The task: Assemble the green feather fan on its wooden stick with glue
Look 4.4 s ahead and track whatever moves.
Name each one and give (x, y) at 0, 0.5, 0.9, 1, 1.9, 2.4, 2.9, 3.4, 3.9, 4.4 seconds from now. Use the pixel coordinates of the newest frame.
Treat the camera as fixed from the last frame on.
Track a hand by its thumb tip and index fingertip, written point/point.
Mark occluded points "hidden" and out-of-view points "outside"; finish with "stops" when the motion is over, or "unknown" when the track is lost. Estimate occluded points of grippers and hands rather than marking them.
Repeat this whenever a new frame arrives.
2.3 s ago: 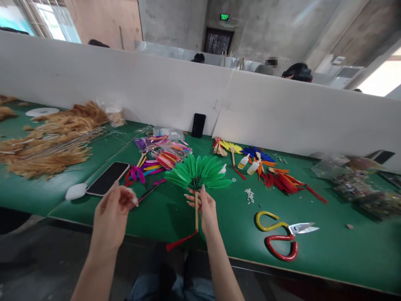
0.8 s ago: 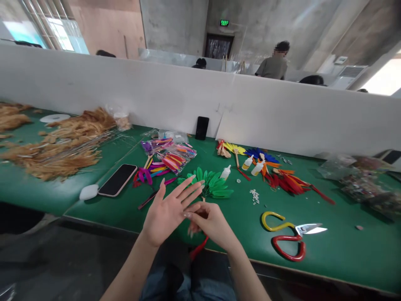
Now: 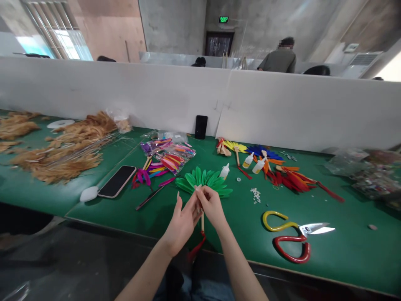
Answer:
green feather fan on a wooden stick: (203, 183) (203, 183) (203, 183) (203, 183) (216, 184) (207, 184) (202, 191) (197, 193) stops
left hand: (182, 196)/(201, 189) (192, 201)/(206, 196) (207, 213)/(202, 192) (205, 212)/(207, 192) (202, 220)/(201, 200) (201, 221)/(183, 200) (202, 221)/(186, 200) (193, 232)/(198, 207) (181, 209)/(181, 189) (185, 190)/(186, 174)
right hand: (198, 187)/(200, 201) (209, 194)/(209, 209) (230, 206)/(228, 220) (227, 209)/(227, 226) (211, 207)/(201, 199) (204, 201)/(197, 199) (212, 214)/(208, 205) (196, 211)/(192, 195) (192, 217)/(192, 196) (192, 217)/(193, 196)

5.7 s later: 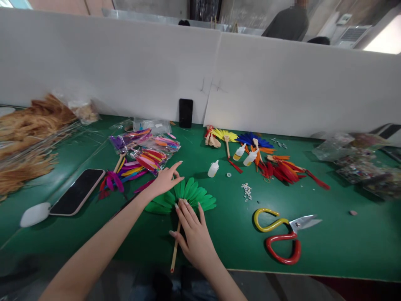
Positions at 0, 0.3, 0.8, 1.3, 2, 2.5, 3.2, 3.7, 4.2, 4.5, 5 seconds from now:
green feather fan on a wooden stick: (181, 198) (181, 198) (181, 198) (181, 198) (181, 198) (181, 198) (181, 198) (181, 202) (182, 195) (183, 190) (188, 186)
left hand: (183, 178)/(182, 163) (188, 179)/(188, 169) (194, 181)/(193, 172) (193, 183)/(191, 176) (188, 181)/(188, 175) (189, 207)/(195, 191) (181, 254)/(182, 226) (174, 242)/(186, 217) (177, 238)/(186, 214) (178, 234)/(186, 210) (181, 226)/(185, 206)

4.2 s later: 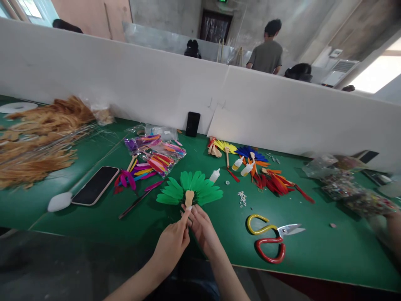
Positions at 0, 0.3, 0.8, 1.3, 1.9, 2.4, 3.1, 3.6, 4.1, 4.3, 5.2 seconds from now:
green feather fan on a wooden stick: (190, 194) (191, 190) (195, 187) (186, 183) stops
left hand: (183, 230)/(192, 210) (184, 228)/(192, 207) (186, 221)/(191, 204) (193, 209)/(190, 193) (190, 193)/(195, 193) (187, 192)/(188, 203) (187, 194)/(187, 207) (184, 193)/(184, 208) (183, 192)/(186, 204) (183, 192)/(186, 204) (184, 192)/(183, 207)
right hand: (195, 210)/(190, 204) (194, 206)/(192, 204) (193, 199)/(193, 203) (189, 199)/(192, 181) (183, 212)/(190, 189) (222, 192)/(224, 184) (208, 160)/(209, 165) (210, 162)/(211, 167) stops

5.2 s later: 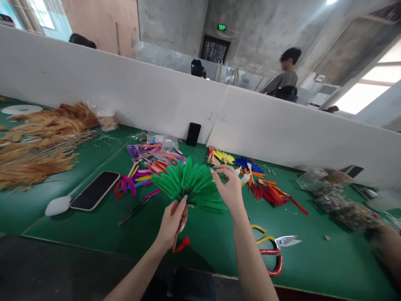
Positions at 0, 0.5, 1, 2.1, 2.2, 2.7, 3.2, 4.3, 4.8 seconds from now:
right hand: (213, 171)/(213, 177) (214, 171)/(214, 176) (214, 171)/(213, 176) (193, 163)/(195, 167) (195, 162)/(196, 167) (198, 161)/(200, 167) (199, 161)/(201, 168) (200, 163)/(201, 169) (204, 162)/(200, 168)

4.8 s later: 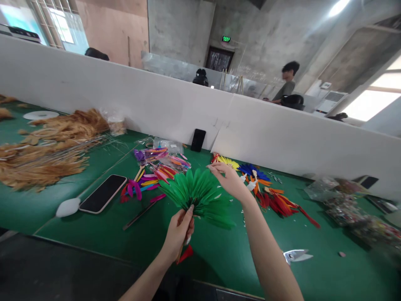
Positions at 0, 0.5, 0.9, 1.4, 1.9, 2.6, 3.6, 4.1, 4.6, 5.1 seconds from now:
left hand: (194, 206)/(191, 223) (194, 208)/(192, 225) (195, 210)/(192, 225) (192, 211)/(190, 228) (191, 215)/(189, 234) (192, 212)/(189, 232) (194, 211)/(192, 221) (192, 210)/(193, 214) (194, 211)/(193, 210) (193, 211)/(195, 214)
right hand: (210, 168)/(206, 174) (207, 174)/(203, 175) (211, 175)/(207, 177) (211, 176)/(207, 179) (233, 183)/(226, 181) (233, 217)/(225, 220) (192, 227)/(191, 215) (193, 218)/(191, 212) (193, 214)/(187, 212) (194, 212)/(187, 213)

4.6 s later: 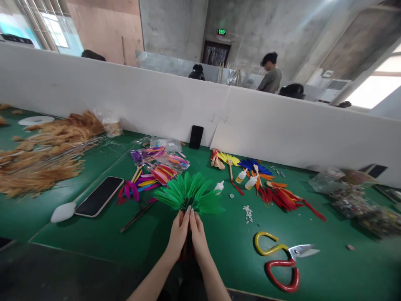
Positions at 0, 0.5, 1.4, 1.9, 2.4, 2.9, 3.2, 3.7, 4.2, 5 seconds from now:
left hand: (192, 211)/(192, 209) (190, 211)/(194, 213) (190, 211)/(194, 212) (189, 211)/(194, 213) (191, 213)/(195, 216) (191, 212)/(194, 215) (191, 213)/(194, 215) (191, 213)/(194, 219) (191, 213)/(194, 220) (187, 214)/(194, 216)
right hand: (192, 213)/(186, 212) (192, 212)/(186, 213) (189, 210)/(188, 222) (191, 207)/(188, 208) (192, 207)/(189, 208) (192, 208)/(190, 212) (191, 207)/(187, 212) (192, 209)/(189, 208) stops

